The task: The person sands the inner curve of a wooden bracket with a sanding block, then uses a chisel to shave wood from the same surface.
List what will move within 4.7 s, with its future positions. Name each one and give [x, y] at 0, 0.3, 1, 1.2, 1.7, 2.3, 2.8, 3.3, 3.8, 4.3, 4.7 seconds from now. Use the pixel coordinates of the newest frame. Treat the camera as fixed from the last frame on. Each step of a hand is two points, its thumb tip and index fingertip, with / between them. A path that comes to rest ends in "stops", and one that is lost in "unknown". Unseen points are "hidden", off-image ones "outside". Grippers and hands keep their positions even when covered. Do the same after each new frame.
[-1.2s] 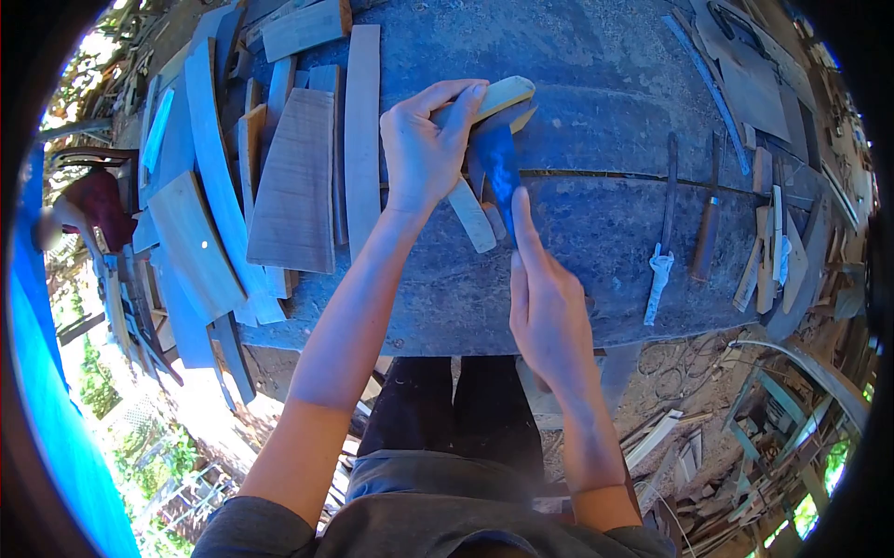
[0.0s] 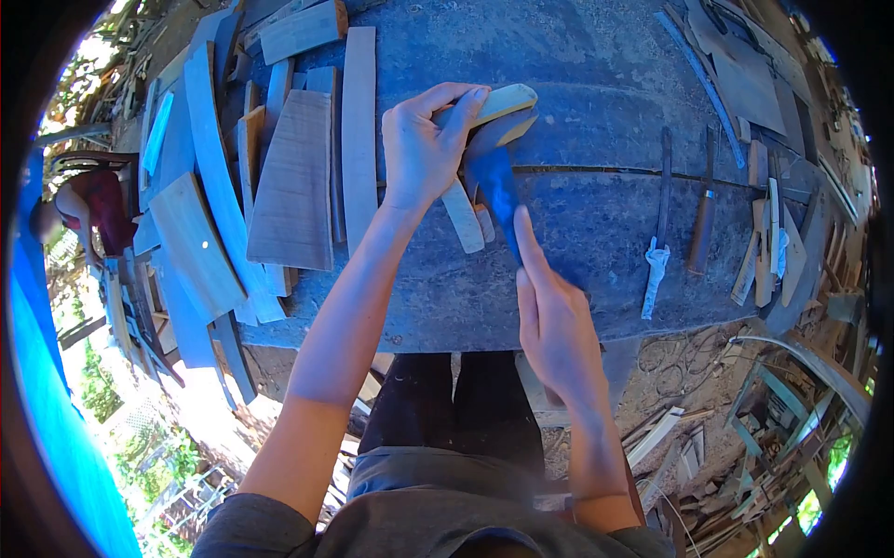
wooden bracket with curved brace: [475, 130] [471, 127] [480, 137] [483, 136] [482, 131] [478, 137] [431, 154] [419, 152] stops
wide chisel with wooden handle: [513, 234] [520, 238] [508, 286] [509, 288] [507, 274] [599, 263] [560, 301] [513, 312] [456, 293] [457, 283] [453, 283]
left hand: [482, 96]/[484, 90] [480, 93]/[481, 87] [473, 84]/[463, 59] [466, 98]/[460, 78] [463, 103]/[462, 102] [487, 152]/[433, 92] [423, 163]/[386, 131] [383, 128]/[354, 102] [391, 105]/[398, 96] [420, 94]/[422, 94] [418, 95]/[421, 97]
right hand: [519, 280]/[527, 210] [515, 254]/[535, 190] [512, 312]/[512, 250] [511, 312]/[513, 252] [511, 296]/[513, 236] [585, 278]/[628, 228] [550, 329]/[558, 282] [509, 339]/[500, 304] [464, 303]/[457, 253] [467, 288]/[456, 244] [462, 282]/[445, 241]

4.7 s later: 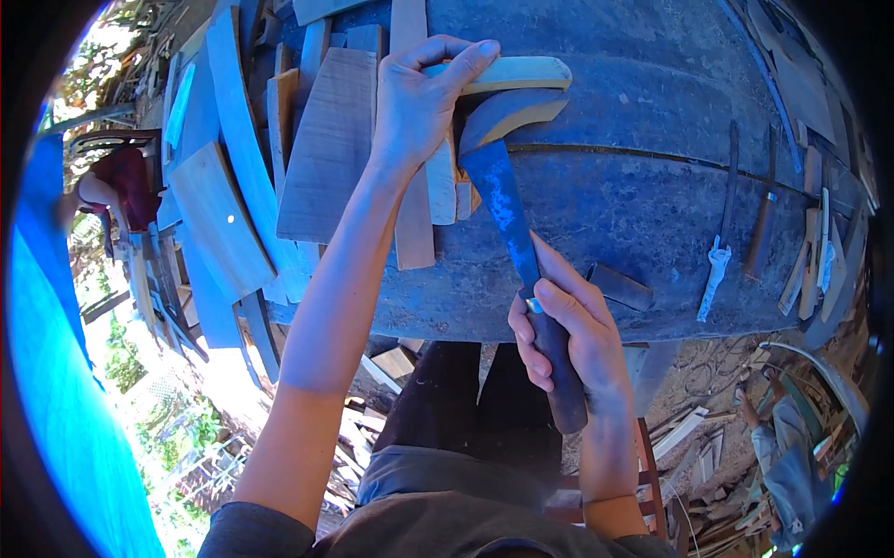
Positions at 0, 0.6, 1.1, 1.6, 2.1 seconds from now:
wooden bracket with curved brace: [485, 113] [484, 116] [489, 94] [496, 106] [498, 101]
wide chisel with wooden handle: [527, 275] [501, 275] [507, 269] [506, 280] [512, 252]
left hand: [491, 52]/[492, 57] [489, 59]/[492, 64] [474, 46]/[480, 51] [489, 55]/[494, 64] [485, 55]/[491, 63]
right hand: [541, 276]/[517, 225] [519, 272]/[506, 219] [524, 261]/[509, 207] [519, 274]/[505, 222] [528, 244]/[515, 191]

